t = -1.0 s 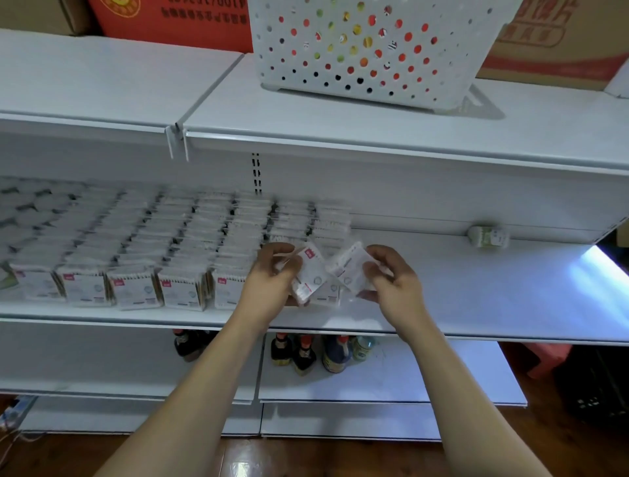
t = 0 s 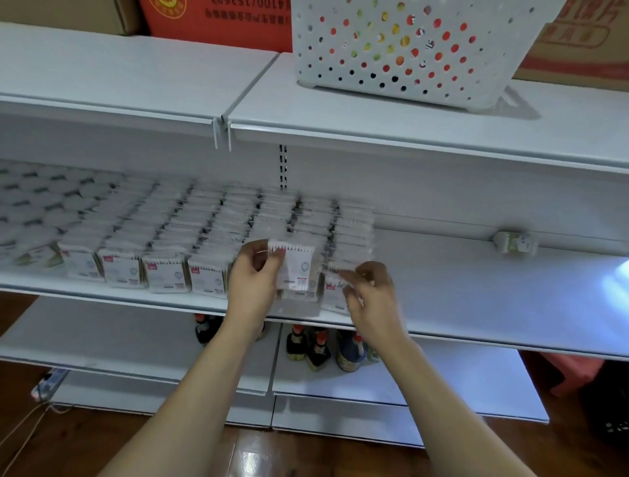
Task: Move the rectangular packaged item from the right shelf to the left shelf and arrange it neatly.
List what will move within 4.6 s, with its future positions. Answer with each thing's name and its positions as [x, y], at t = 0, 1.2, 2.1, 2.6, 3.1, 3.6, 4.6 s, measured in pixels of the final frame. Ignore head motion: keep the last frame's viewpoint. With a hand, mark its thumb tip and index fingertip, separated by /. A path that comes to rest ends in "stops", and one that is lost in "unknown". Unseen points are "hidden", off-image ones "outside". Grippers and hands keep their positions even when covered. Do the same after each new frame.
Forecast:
white rectangular packet with red logo: [293, 267] [306, 281] [293, 292] stops
small clear tub with green and purple label: [515, 243] [515, 243] [515, 243] [515, 243] [515, 243] [515, 243] [494, 250]
left hand: [278, 250]/[274, 243] [295, 275]/[285, 251] [287, 305]/[286, 259] [286, 302]/[289, 267] [354, 279]/[350, 245] [505, 270]/[489, 238] [494, 239]/[495, 246]
right hand: [350, 289]/[340, 272] [326, 278]/[332, 245] [309, 284]/[309, 274] [307, 297]/[319, 264] [406, 284]/[421, 258] [515, 272]/[530, 248] [509, 266]/[523, 233]

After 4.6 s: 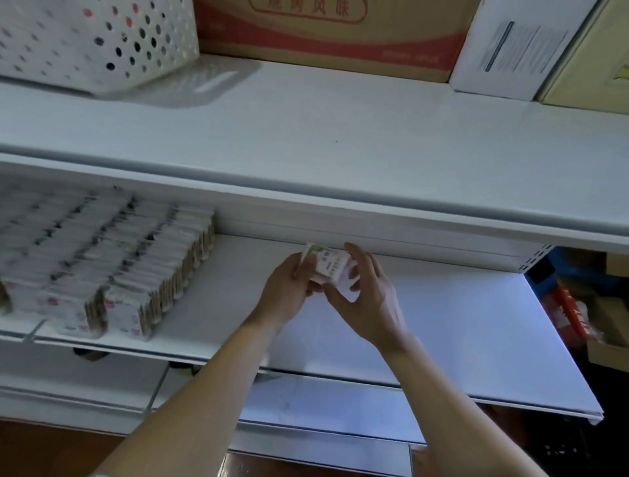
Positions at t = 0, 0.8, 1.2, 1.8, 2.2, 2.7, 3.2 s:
small clear tub with green and purple label: [327, 265] outside outside outside outside outside outside
left hand: [311, 253]/[321, 260] outside outside outside outside outside outside
right hand: [328, 285]/[347, 247] outside outside outside outside outside outside

